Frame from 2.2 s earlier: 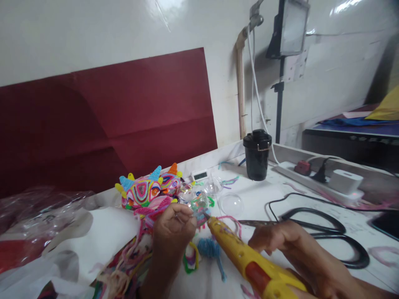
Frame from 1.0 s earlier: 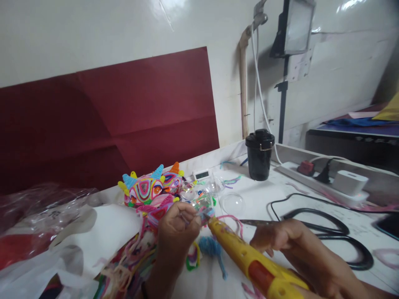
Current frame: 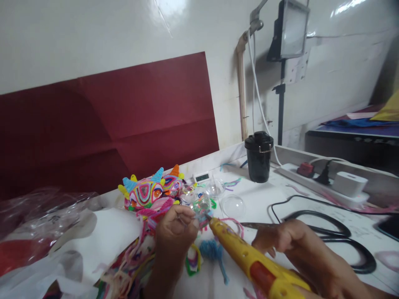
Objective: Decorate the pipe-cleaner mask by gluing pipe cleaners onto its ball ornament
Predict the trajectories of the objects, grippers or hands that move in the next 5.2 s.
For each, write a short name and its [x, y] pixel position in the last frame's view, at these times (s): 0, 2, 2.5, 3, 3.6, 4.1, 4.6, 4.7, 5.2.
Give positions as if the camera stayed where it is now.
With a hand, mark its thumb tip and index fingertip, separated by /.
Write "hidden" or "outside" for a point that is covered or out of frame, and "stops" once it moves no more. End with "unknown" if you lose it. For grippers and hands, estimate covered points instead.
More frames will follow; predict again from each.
yellow hot glue gun: [256, 264] hidden outside stops
clear ball ornament with pink and green rings: [201, 208] [187, 210] [191, 211] [194, 208] [194, 210] [192, 209] [195, 214] stops
long pink pipe cleaner: [241, 231] [241, 231] [241, 231] [241, 231] [251, 263] [234, 223] [209, 220] [209, 220] [205, 217]
left hand: [197, 219]/[191, 217] [176, 212]/[171, 209] [184, 212]/[179, 209] [188, 212]/[183, 210] [188, 214]/[185, 210] [188, 214]/[185, 211] [192, 215]/[189, 213] stops

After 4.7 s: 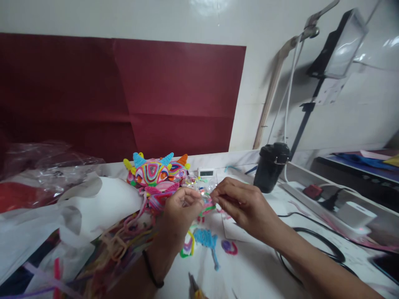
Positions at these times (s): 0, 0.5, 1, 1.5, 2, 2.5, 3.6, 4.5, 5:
long pink pipe cleaner: [219, 209] [215, 206] [212, 203] [211, 203] [225, 217] [230, 219] [235, 218] stops
right hand: [217, 197]/[212, 202] [216, 198]/[212, 205] [216, 200]/[213, 208] [214, 202]/[211, 211] [213, 202]/[210, 204] [215, 199]/[216, 204] [212, 201]/[220, 202] [214, 199]/[215, 191] [216, 197]/[216, 191]

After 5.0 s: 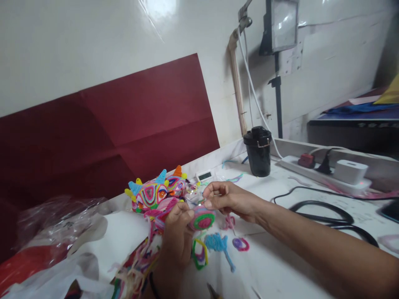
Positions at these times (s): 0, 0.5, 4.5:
yellow hot glue gun: [213, 293] [213, 293] [259, 223]
clear ball ornament with pink and green rings: [200, 213] [200, 213] [190, 214]
long pink pipe cleaner: [229, 220] [225, 220] [216, 238]
right hand: [203, 206]/[206, 198] [202, 205]/[205, 196] [283, 247]/[247, 210]

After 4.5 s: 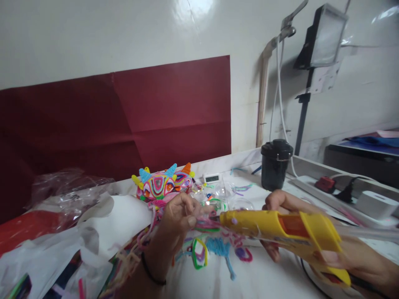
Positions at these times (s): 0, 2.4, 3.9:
yellow hot glue gun: [287, 233] [293, 238] [301, 240]
right hand: [325, 260]/[271, 218] [345, 284]/[282, 213] [349, 286]/[288, 205]

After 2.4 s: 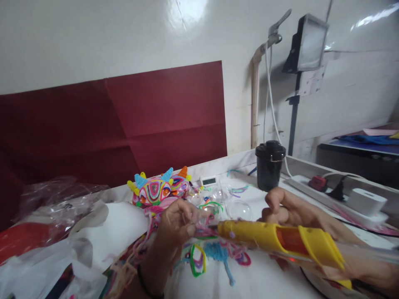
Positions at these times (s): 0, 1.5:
yellow hot glue gun: [287, 241] [295, 243]
right hand: [338, 287]/[276, 215] [342, 289]/[281, 207]

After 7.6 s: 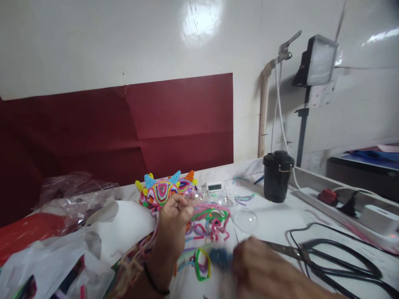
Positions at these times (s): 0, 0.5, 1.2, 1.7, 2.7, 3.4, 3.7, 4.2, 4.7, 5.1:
long pink pipe cleaner: [219, 221] [241, 238] [227, 212] [240, 230] [225, 229] [225, 232] [225, 233] [224, 233] [223, 235] [222, 236]
left hand: [191, 208]/[183, 208] [199, 211]/[189, 210] [199, 209]/[190, 210] [199, 210]/[190, 210] [190, 203]/[183, 205] [187, 201]/[183, 198] [189, 201]/[186, 199] [188, 201]/[185, 201] [194, 203]/[191, 201] [194, 203]/[193, 203]
right hand: outside/[232, 290] [221, 208]/[225, 217] [217, 203]/[223, 210] [215, 204]/[223, 208] [209, 200]/[214, 198] [208, 201]/[207, 194] [209, 200]/[210, 198] [208, 201]/[212, 199] [209, 203]/[216, 204] [209, 204]/[215, 205]

